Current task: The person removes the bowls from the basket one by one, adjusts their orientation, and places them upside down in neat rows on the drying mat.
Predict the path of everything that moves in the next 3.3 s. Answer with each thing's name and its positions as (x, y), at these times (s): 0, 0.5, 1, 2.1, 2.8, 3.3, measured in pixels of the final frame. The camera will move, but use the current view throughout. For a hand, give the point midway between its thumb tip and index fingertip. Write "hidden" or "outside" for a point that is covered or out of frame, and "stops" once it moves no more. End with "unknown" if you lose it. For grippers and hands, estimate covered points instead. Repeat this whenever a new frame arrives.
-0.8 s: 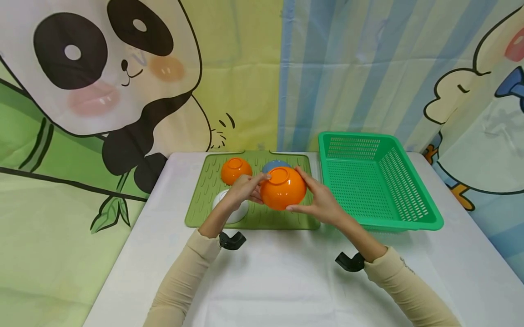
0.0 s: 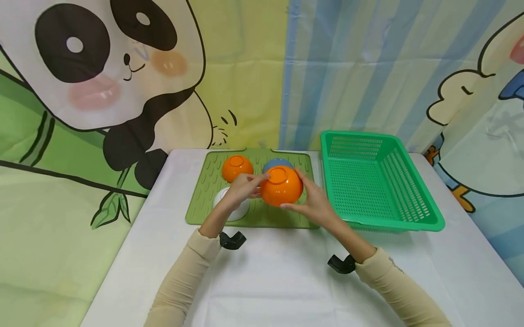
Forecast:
orange plastic bowl: (282, 186) (278, 196) (278, 203) (281, 206) stops
left hand: (268, 181) (266, 187) (267, 194) (271, 197) (271, 202) (267, 203)
right hand: (286, 187) (282, 196) (283, 203) unknown

